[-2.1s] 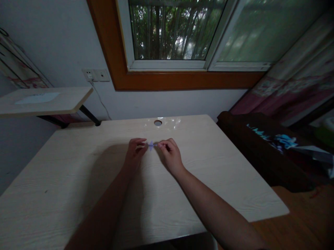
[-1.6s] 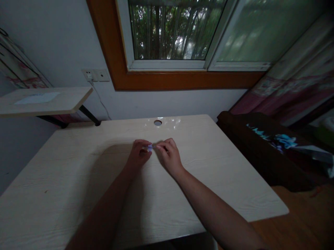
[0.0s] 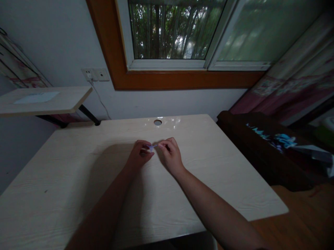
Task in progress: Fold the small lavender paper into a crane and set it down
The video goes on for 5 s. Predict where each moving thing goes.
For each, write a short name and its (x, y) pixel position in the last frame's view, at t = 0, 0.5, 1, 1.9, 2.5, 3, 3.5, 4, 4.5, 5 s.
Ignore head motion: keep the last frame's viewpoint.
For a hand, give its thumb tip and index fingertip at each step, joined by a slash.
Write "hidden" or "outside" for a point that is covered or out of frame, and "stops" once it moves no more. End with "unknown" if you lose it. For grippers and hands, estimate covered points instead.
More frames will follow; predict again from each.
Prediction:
small lavender paper crane: (151, 148) (150, 148) (150, 146) (151, 146) (150, 145) (152, 146) (179, 139) (204, 145) stops
left hand: (153, 154)/(150, 146) (152, 154)/(151, 145) (132, 141)/(135, 140) (125, 142)/(126, 145) (126, 143)/(126, 145) (126, 142)/(127, 145) (128, 143)/(129, 146) (130, 142)/(131, 146) (130, 143)/(131, 146) (145, 150)/(147, 144)
right hand: (161, 145)/(159, 146) (159, 146)/(157, 147) (159, 145)/(157, 146) (160, 146)/(158, 146) (160, 145)/(158, 146) (161, 146)/(159, 147) (187, 140)/(186, 140) (208, 145)/(210, 149) (205, 150)/(206, 151) (188, 165)/(184, 156)

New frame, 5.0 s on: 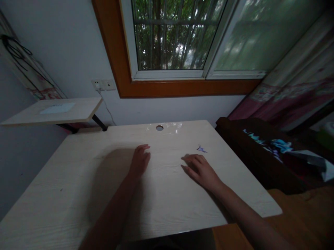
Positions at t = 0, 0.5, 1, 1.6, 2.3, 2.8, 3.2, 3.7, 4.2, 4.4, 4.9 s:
left hand: (149, 154)/(150, 148) (153, 180)/(153, 158) (153, 183)/(153, 162) stops
right hand: (187, 168)/(184, 160) (169, 179)/(165, 159) (158, 182)/(155, 161) stops

